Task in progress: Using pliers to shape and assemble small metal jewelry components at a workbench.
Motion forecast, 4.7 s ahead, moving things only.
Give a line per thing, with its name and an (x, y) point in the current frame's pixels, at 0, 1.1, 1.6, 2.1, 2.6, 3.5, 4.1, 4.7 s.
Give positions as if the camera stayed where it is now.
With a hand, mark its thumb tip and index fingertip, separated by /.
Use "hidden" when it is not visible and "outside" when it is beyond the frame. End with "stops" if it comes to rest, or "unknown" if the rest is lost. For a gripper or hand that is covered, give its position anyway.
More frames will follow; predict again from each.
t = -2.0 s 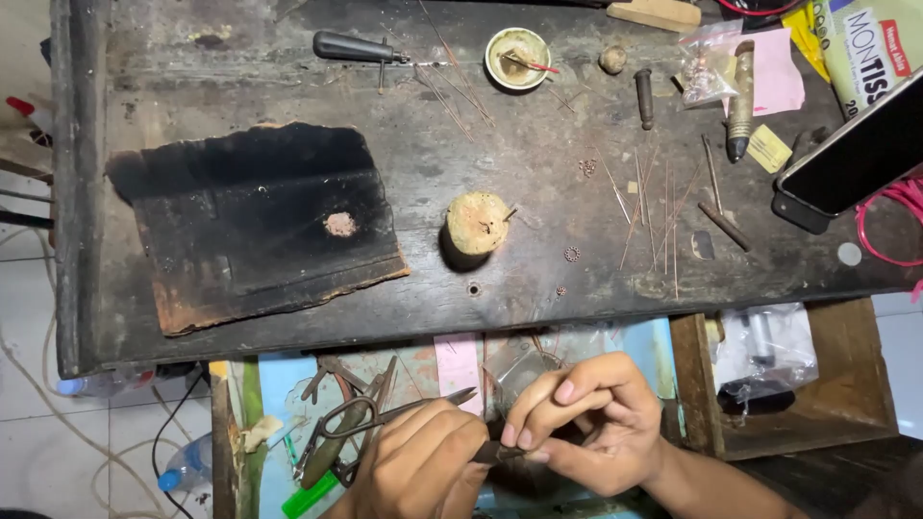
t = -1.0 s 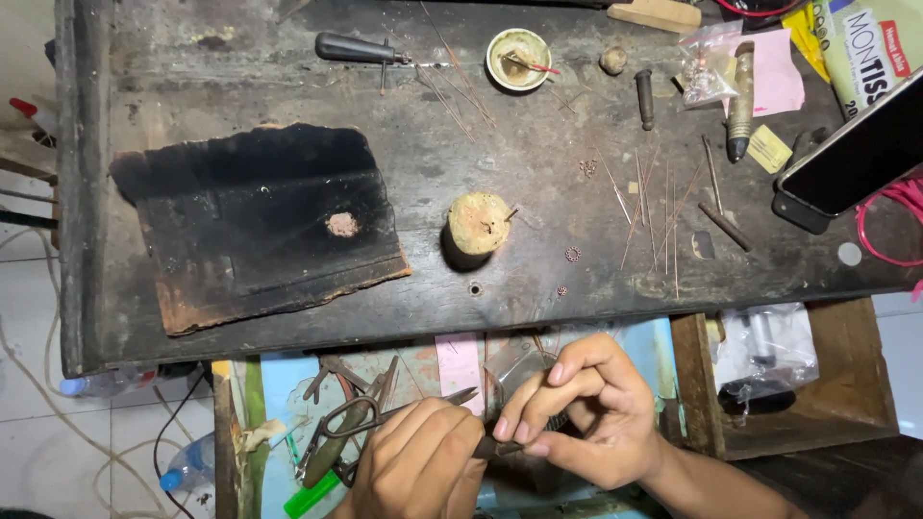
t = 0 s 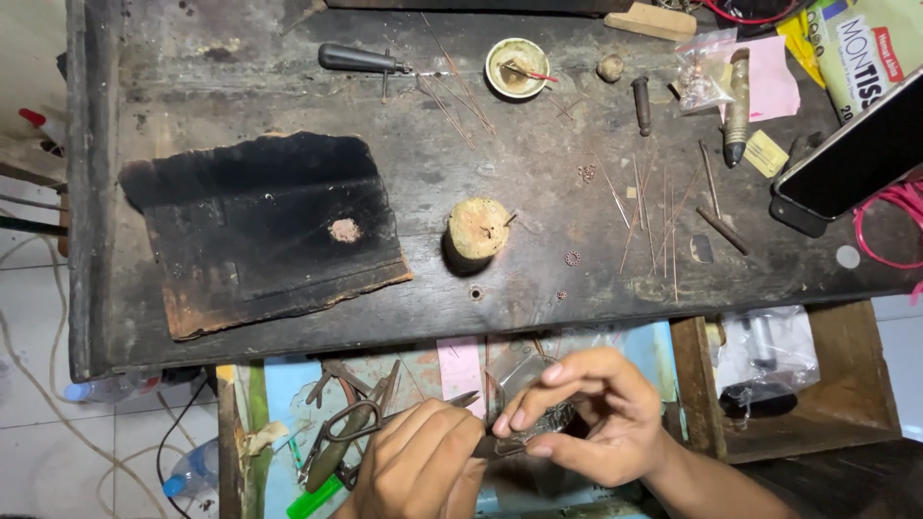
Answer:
red-handled pliers: (485, 447) (436, 411) (435, 424) (440, 438) (445, 435) (448, 421) stops
small copper filigree ring: (561, 296) (561, 296) (526, 327) (486, 377) (484, 379) (488, 372) stops
left hand: (475, 437)/(481, 440) (431, 404)/(463, 357) (433, 411)/(473, 361) (452, 438)/(471, 386) (459, 438)/(478, 387) (460, 423)/(477, 378) stops
right hand: (534, 449)/(550, 380) (566, 310)/(558, 284) (538, 331)/(535, 318) (494, 390)/(493, 370) (492, 387)/(492, 377) (493, 378)/(492, 370) stops

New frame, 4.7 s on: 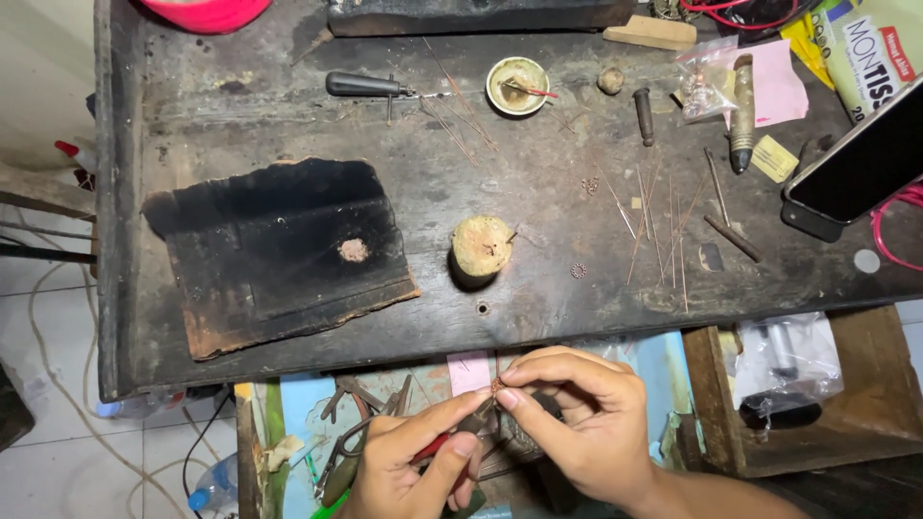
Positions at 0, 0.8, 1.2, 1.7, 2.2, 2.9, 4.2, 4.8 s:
red-handled pliers: (459, 434) (459, 431) (460, 431) (460, 433) (426, 440) (417, 442) (413, 434) (434, 404)
small copper filigree ring: (498, 386) (498, 382) (498, 382) (499, 379) (479, 410) (462, 415) (585, 310) (582, 308)
left hand: (470, 438)/(487, 390) (471, 436)/(491, 389) (471, 437)/(491, 389) (473, 436)/(492, 388) (467, 424)/(451, 414) (454, 421)/(449, 414) (454, 404)/(451, 409) (462, 398)/(461, 372)
right hand: (503, 394)/(507, 384) (503, 390)/(510, 382) (504, 388)/(510, 382) (503, 387)/(506, 373) (483, 418)/(480, 405) (471, 424)/(464, 407) (590, 322)/(603, 263) (539, 309)/(537, 272)

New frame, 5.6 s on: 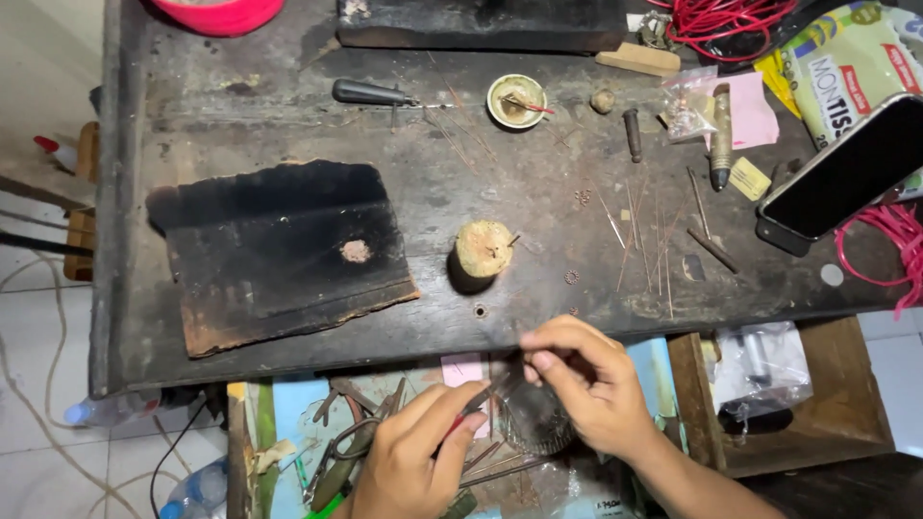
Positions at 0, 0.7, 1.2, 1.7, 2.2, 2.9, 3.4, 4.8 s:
red-handled pliers: (467, 412) (488, 421) (491, 424) (492, 425) (492, 426) (490, 444) (490, 442) (495, 455)
left hand: (474, 418)/(484, 387) (482, 425)/(496, 394) (476, 423)/(494, 399) (474, 424)/(493, 395) (475, 424)/(493, 398) (485, 444)/(488, 443) (485, 443)/(488, 443) (501, 450)/(502, 452)
right hand: (538, 355)/(521, 346) (542, 403)/(516, 394) (536, 422)/(522, 394) (533, 422)/(522, 402) (532, 423)/(521, 403) (534, 438)/(536, 421) (541, 436)/(538, 418) (541, 445)/(542, 437)

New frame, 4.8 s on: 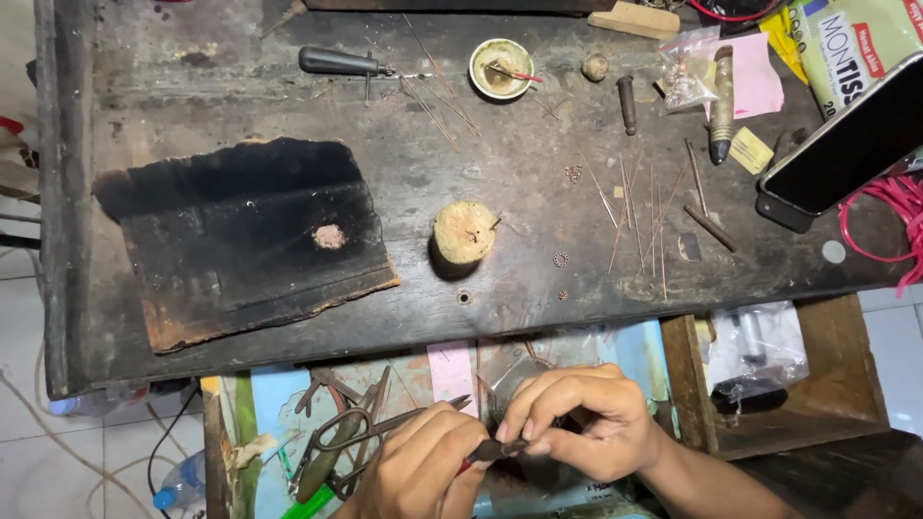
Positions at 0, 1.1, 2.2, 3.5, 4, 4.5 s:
red-handled pliers: (482, 453) (483, 455) (480, 451) (477, 432) (489, 446) (491, 445)
left hand: (487, 450)/(490, 449) (487, 452)/(492, 452) (487, 444)/(489, 442) (486, 438)/(487, 416) (502, 453)/(532, 449) (501, 456)/(526, 462)
right hand: (530, 443)/(532, 433) (529, 444)/(530, 439) (527, 438)/(529, 432) (529, 407)/(529, 410) (533, 404)/(526, 408) (535, 404)/(523, 405)

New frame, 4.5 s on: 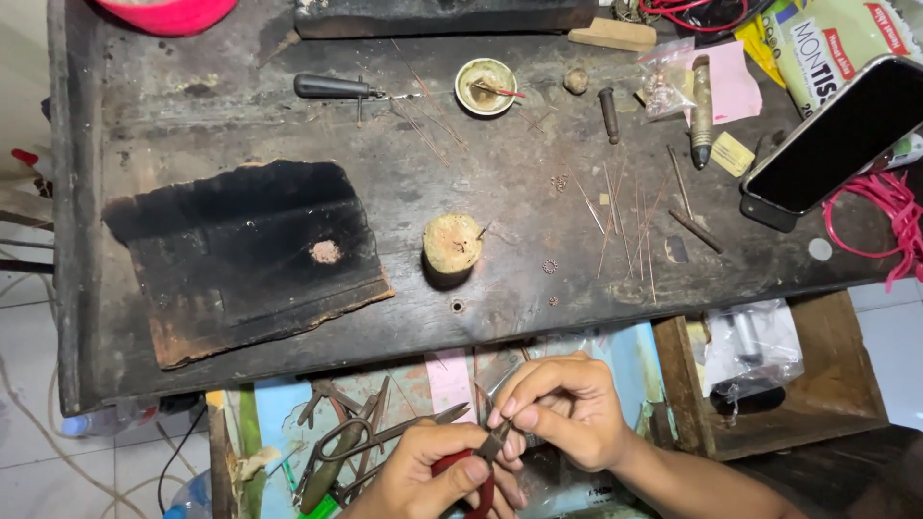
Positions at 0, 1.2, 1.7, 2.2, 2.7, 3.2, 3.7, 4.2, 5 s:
red-handled pliers: (480, 454) hidden hidden hidden (442, 434) (448, 426) stops
small copper filigree ring: (552, 301) (552, 301) (551, 298) (541, 305) (488, 338) (486, 358) (482, 365) (480, 360) (478, 369)
right hand: (519, 412)/(508, 414) (561, 316)/(555, 293) (555, 306)/(553, 299) (548, 311)/(543, 302) (493, 355)/(495, 337) (488, 376)/(493, 353) (488, 381)/(492, 359) (489, 377)/(492, 354) (482, 384)/(486, 364)

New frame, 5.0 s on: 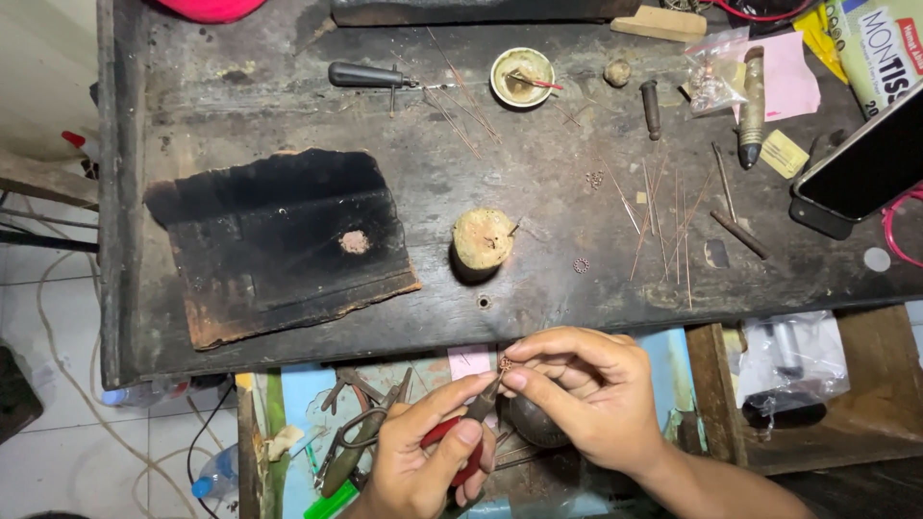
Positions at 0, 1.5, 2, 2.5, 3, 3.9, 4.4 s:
red-handled pliers: (472, 421) (472, 408) stops
left hand: (475, 426)/(493, 375) (472, 405)/(495, 358) (474, 406)/(497, 361) (477, 408)/(498, 363) (477, 407)/(498, 363) (476, 405)/(494, 356) (477, 405)/(495, 354)
right hand: (509, 379)/(513, 359) (502, 360)/(506, 347) stops

